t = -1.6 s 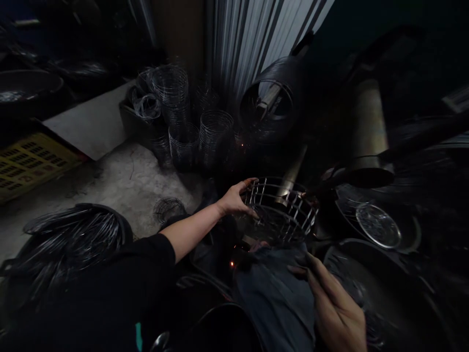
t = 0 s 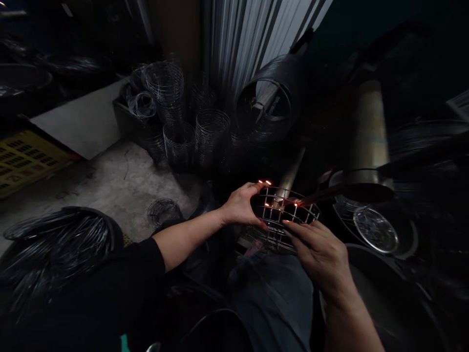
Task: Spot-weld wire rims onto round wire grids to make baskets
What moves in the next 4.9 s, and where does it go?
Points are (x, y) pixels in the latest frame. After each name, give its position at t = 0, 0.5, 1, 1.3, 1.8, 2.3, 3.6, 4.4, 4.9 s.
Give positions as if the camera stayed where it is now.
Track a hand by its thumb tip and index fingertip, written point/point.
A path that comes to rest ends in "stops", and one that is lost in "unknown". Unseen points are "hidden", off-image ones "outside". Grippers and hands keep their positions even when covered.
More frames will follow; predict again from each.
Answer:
round wire basket: (284, 216) (285, 208) (274, 220) (268, 226) (273, 235) (286, 218) (284, 210) (274, 233) (283, 218)
left hand: (269, 229)/(270, 186) (274, 217)/(273, 176) unknown
right hand: (291, 231)/(282, 223) (309, 225)/(311, 209) (282, 257)/(285, 234) (263, 276)/(255, 261) (275, 258)/(268, 244) (292, 232)/(283, 224) (272, 269)/(270, 250) (278, 257)/(269, 245) (290, 231)/(283, 223)

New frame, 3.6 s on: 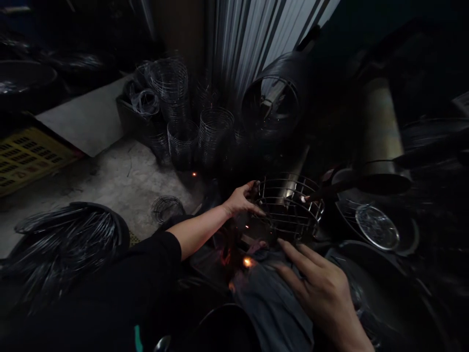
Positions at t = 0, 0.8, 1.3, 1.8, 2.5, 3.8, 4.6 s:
round wire basket: (289, 206) (280, 227) (289, 213) (291, 204) (289, 198) (290, 213) (292, 202)
left hand: (263, 216)/(260, 182) (261, 242)/(271, 194) (270, 225)/(276, 181) (274, 214)/(276, 174) (267, 215)/(255, 176) (273, 224)/(274, 183) (277, 212)/(276, 174)
right hand: (280, 260)/(277, 243) (285, 250)/(276, 238) (296, 226)/(290, 218) (301, 212)/(297, 205) (300, 287)/(288, 283) (298, 230)/(288, 223) (305, 219)/(307, 206)

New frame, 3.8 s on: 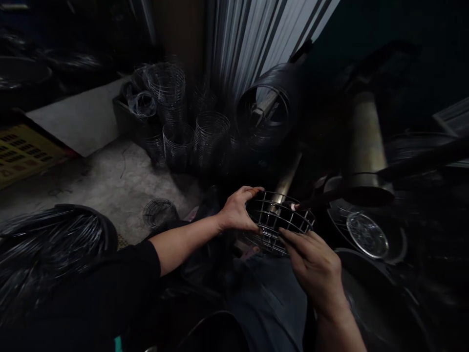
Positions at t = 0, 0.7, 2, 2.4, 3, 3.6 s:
round wire basket: (280, 221) (282, 209) (261, 240) (263, 244) (260, 244) (265, 244)
left hand: (263, 231)/(266, 190) (268, 219)/(268, 180) (245, 246)/(250, 206) (244, 253)/(249, 206) (241, 250)/(250, 208) (248, 252)/(253, 208)
right hand: (287, 239)/(277, 231) (294, 227)/(296, 214) unknown

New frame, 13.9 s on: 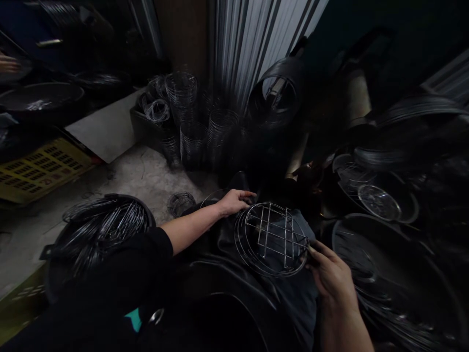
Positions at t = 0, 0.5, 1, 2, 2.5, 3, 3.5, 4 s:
wire ring with two crossbars: hidden (220, 208) (224, 207) (233, 204) (234, 208) (232, 178) (269, 195) (282, 232)
left hand: (250, 208)/(257, 196) (252, 213)/(260, 195) (236, 237)/(259, 200) (255, 213)/(267, 191) (243, 241)/(268, 201) (230, 173)/(224, 155) (242, 179)/(242, 164) (262, 207)/(262, 178)
right hand: (305, 246)/(308, 241) (303, 253)/(303, 240) (294, 273)/(300, 246) (301, 257)/(309, 243) (291, 264)/(306, 247) (318, 261)/(325, 248) (281, 220)/(287, 208) (314, 239)/(315, 226)

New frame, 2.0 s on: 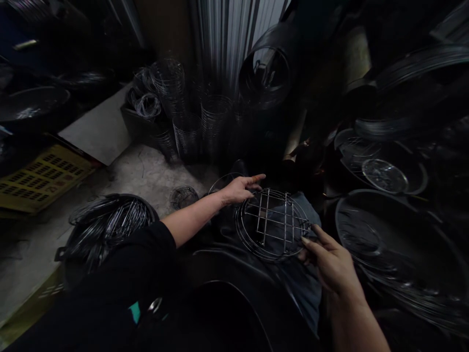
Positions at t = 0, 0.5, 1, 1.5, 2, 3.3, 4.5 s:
round wire basket: (274, 223) (273, 226) (269, 226) (269, 226) (269, 226) (271, 243) (304, 195)
plain wire rim ring: (273, 226) (273, 229) (269, 229) (269, 229) (269, 229) (270, 244) (300, 197)
wire ring with two crossbars: (230, 193) (230, 196) (226, 167) (262, 178) (280, 215) (272, 222) (289, 185)
left hand: (252, 199)/(264, 176) (242, 227)/(265, 185) (223, 161)/(216, 143) (234, 165)/(232, 149) (258, 192)/(256, 163) (255, 209)/(258, 181) (275, 192)/(271, 160)
right hand: (301, 238)/(309, 224) (291, 245)/(307, 227) (318, 240)/(326, 226) (277, 203)/(284, 190) (313, 218)/(314, 206) (299, 237)/(306, 220) (351, 312)/(351, 315)

